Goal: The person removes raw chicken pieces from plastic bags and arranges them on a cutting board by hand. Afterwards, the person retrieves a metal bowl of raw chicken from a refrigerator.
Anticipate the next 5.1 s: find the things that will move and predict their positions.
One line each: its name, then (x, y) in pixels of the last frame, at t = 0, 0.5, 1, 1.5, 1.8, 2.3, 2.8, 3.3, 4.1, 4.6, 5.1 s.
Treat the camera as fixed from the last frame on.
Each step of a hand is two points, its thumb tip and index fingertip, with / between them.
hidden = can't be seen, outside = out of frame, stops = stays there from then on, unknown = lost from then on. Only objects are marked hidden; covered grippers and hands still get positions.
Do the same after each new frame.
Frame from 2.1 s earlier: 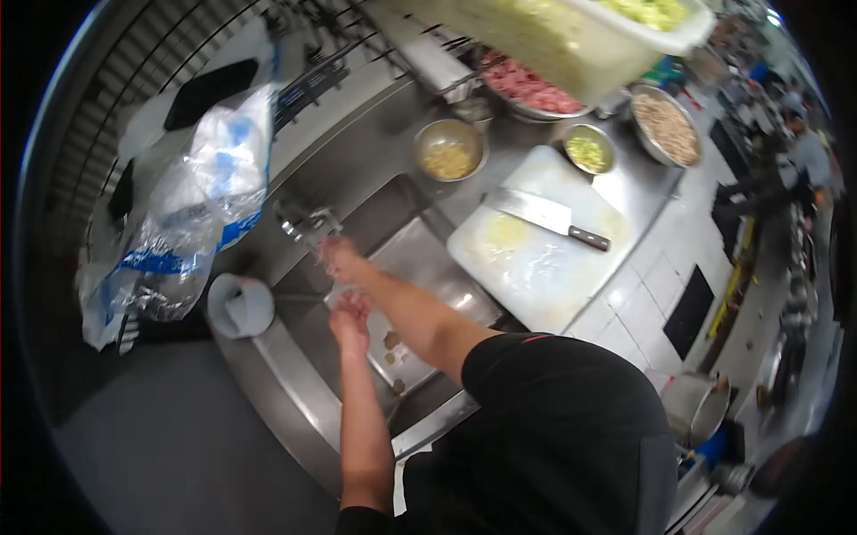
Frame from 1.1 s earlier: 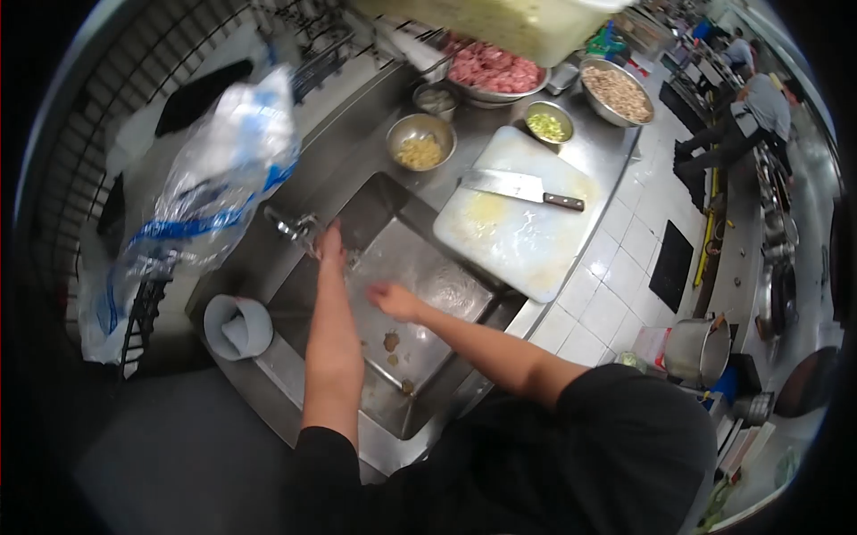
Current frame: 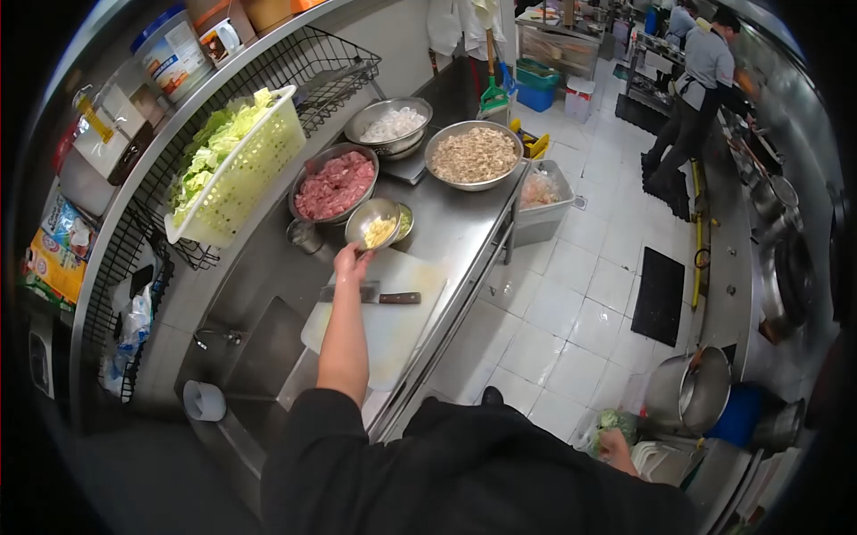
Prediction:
small metal bowl of chopped yellow pieces: (374, 225) (401, 189) (401, 189) (401, 189) (401, 189) hidden hidden hidden hidden hidden hidden
left hand: (356, 243)/(358, 244) (425, 211)/(426, 222) (606, 261)/(602, 258) (543, 281)/(533, 282) (565, 230)/(555, 234) (614, 113)/(610, 117) (557, 117)/(551, 121) (549, 38)/(547, 41) (547, 0)/outside (494, 22)/(496, 25) (446, 48)/(443, 49)
right hand: (601, 434)/(601, 438) (613, 394)/(613, 398) (630, 379)/(630, 381) (643, 365)/(644, 372) (676, 271)/(677, 278) (673, 216)/(676, 222) (642, 120)/(645, 120) (576, 17)/(579, 16) outside outside (508, 31)/(508, 32)

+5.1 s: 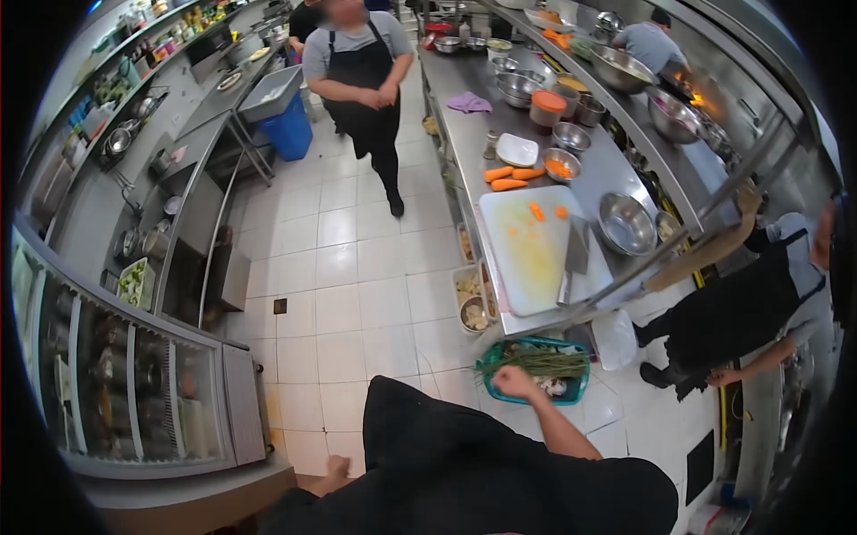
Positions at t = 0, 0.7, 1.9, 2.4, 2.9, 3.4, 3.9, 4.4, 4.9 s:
empty steel bowl: hidden hidden hidden (480, 44) (480, 44) (480, 44) (480, 44) (476, 40) (457, 47)
left hand: (349, 462)/(344, 466) (299, 295)/(298, 300) (253, 204)/(247, 209) (307, 123)/(312, 125) (275, 159)/(273, 164) (359, 73)/(359, 77) (332, 107)/(330, 111) (321, 109)/(318, 113) (357, 98)/(357, 102)
right hand: (496, 380)/(498, 382) (435, 309)/(441, 314) (294, 253)/(305, 262) (314, 204)/(318, 209) (365, 94)/(367, 96) (440, 46)/(444, 43) (462, 37)/(465, 40) (469, 38)/(472, 38) (446, 46)/(452, 47)

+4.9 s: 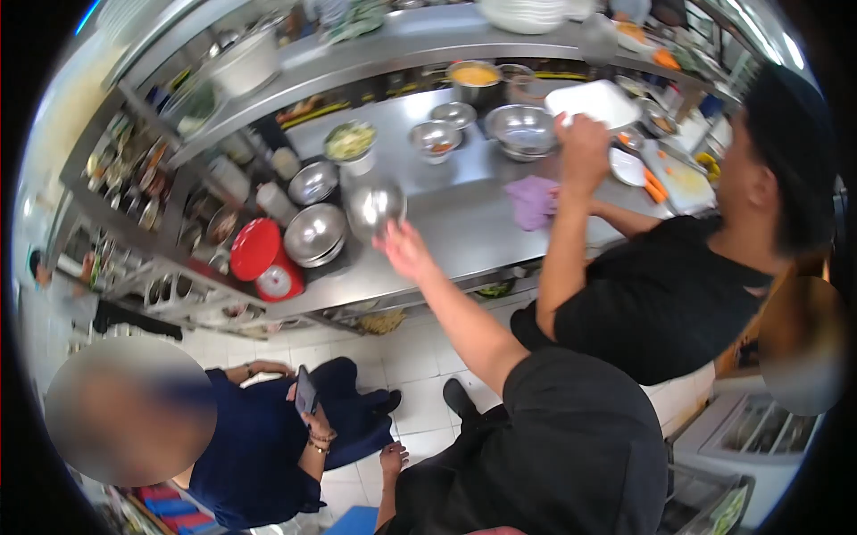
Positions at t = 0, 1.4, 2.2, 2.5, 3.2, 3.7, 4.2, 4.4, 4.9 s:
empty steel bowl: (375, 210) (771, 347) (759, 215) (746, 149) (721, 85) (720, 73) (737, 100) (740, 107) (760, 138)
left hand: (399, 442)/(400, 441) (735, 321)/(727, 324) (735, 238)/(730, 241) (727, 186)/(723, 190) (679, 154)/(674, 156) (662, 103)/(660, 105) (677, 70)/(677, 70) (680, 90)/(678, 91) (695, 88)/(692, 87)
right hand: (389, 226)/(387, 219) (781, 353)/(778, 341) (762, 208)/(755, 202) (750, 149)/(743, 145) (727, 92)/(720, 84) (728, 79)/(723, 73) (743, 100)/(739, 100) (743, 106)/(742, 108) (752, 124)/(751, 126)

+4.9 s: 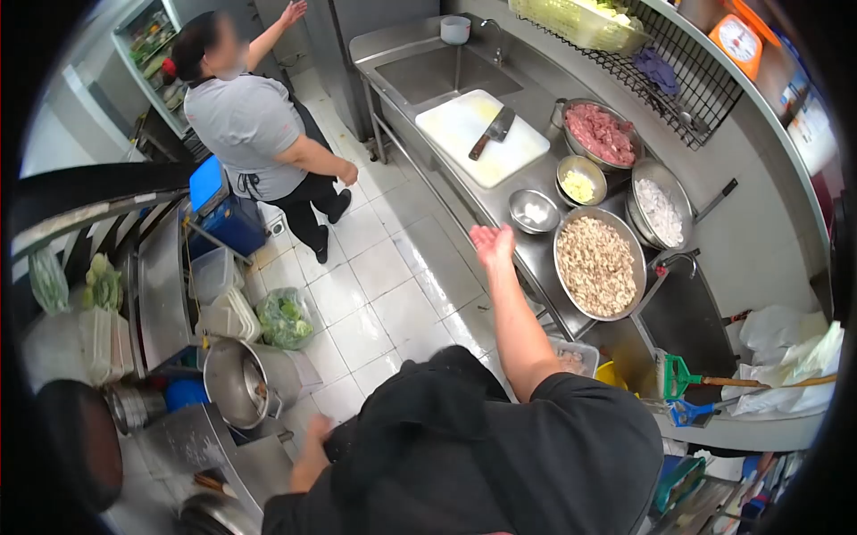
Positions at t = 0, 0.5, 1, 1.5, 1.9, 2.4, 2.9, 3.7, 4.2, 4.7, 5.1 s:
cleaver with dark handle: (495, 130) (499, 126) (537, 177) (543, 186) stops
large clear plastic bag of chicken: hidden hidden hidden (343, 32) (343, 32) (343, 32) (336, 36) (338, 36) (317, 40) (312, 46) (333, 57)
left hand: (331, 415)/(328, 419) (289, 240)/(288, 246) (289, 254)/(286, 260) (292, 138)/(293, 143) (320, 136)/(318, 144) (340, 30)/(340, 29) (343, 29)/(345, 29) (330, 34)/(325, 38) (324, 22)/(305, 28) (311, 28)/(304, 30) (335, 31)/(333, 33)
right hand: (497, 222)/(491, 223) (479, 141)/(485, 148) (506, 166)/(513, 178) (426, 114)/(435, 112) (377, 78)/(380, 78) (375, 62)/(377, 61) (362, 66)/(366, 66) (364, 65)/(368, 64) (366, 66)/(368, 66) (367, 71)/(369, 71) (369, 58)/(369, 59)

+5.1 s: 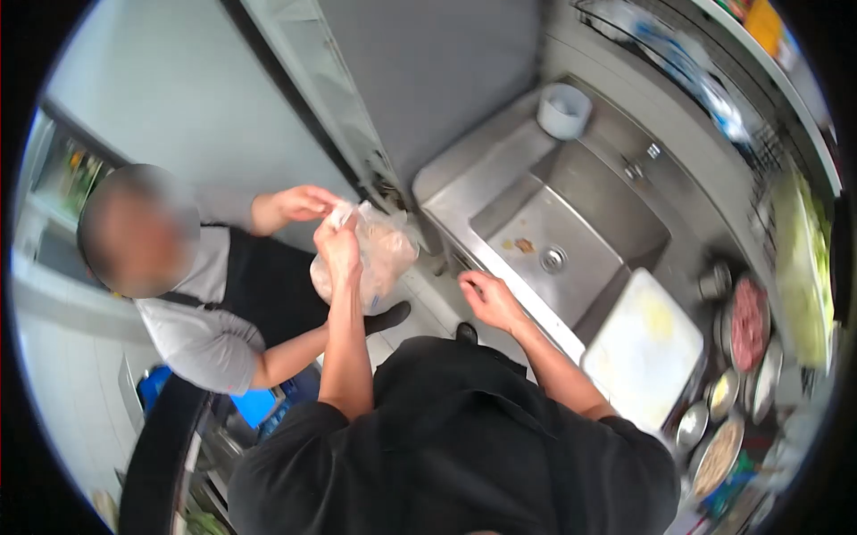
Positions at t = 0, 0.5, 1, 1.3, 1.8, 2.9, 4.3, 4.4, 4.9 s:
large clear plastic bag of chicken: (368, 257) (583, 321) (625, 361) (619, 352) (642, 359) (632, 357) (611, 352) (598, 347) (577, 312)
plastic-wrapped raw chicken piece: hidden hidden (644, 376) (643, 376) (667, 412) (673, 378) stops
long wrapped raw chicken piece: hidden hidden hidden hidden hidden hidden (621, 347) (625, 358) (638, 346)
left hand: (350, 209)/(350, 216) (609, 309)/(589, 324) (658, 360)/(654, 346) (658, 349)/(654, 338) (667, 374)/(672, 358) (681, 375)/(673, 351) (614, 332)/(618, 305) (610, 328)/(608, 299) (579, 295)/(578, 290)
right hand: (467, 288)/(463, 280) (570, 336)/(582, 327) (645, 380)/(660, 366) (659, 389)/(657, 373) (683, 436)/(683, 407) (672, 391)/(680, 378) (640, 375)/(650, 358) (644, 385)/(651, 367) (648, 363)/(662, 369)

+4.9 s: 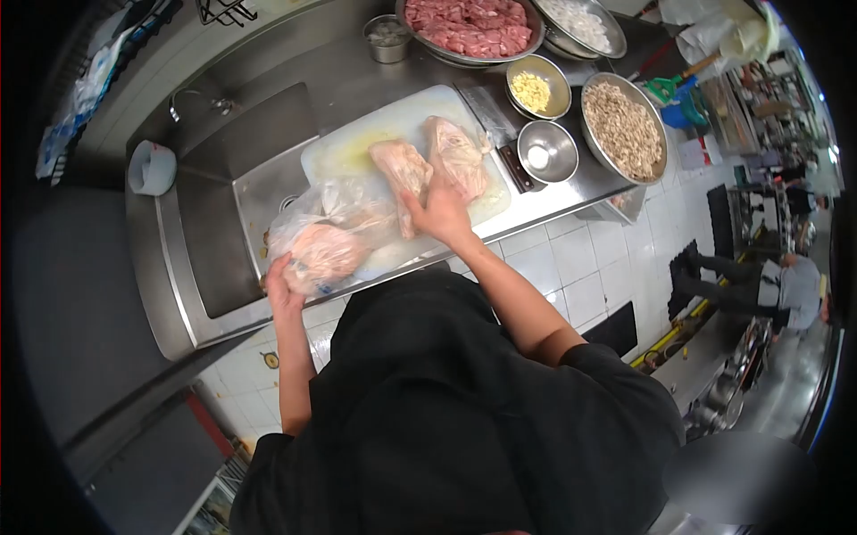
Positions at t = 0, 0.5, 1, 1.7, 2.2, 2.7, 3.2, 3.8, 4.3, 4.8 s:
large clear plastic bag of chicken: (328, 241) (240, 239) (279, 235) (344, 221) (339, 207) (346, 213) (318, 246) (306, 250) (293, 246) (292, 216)
long wrapped raw chicken piece: (406, 178) (405, 164) (396, 162) (410, 180) stops
large wrapped raw chicken piece: hidden hidden hidden (349, 229) (331, 218) (341, 210) (314, 246) (309, 259) (305, 257) (269, 245)
left hand: (289, 254)/(293, 244) (199, 258)/(210, 244) (231, 242)/(250, 228) (307, 223)/(312, 207) (308, 231)/(317, 205) (306, 214)/(315, 209) (280, 196)/(306, 195) (280, 238)/(294, 215) (272, 229)/(282, 210) (254, 214)/(278, 205)
right hand: (405, 197)/(434, 172) (391, 185)/(422, 162) (400, 190)/(416, 166) (351, 290)/(350, 282) (335, 244)/(342, 195) (346, 231)/(356, 206) (336, 260)/(332, 233) (329, 244)/(324, 228) (321, 253)/(324, 236) (276, 284)/(276, 269)

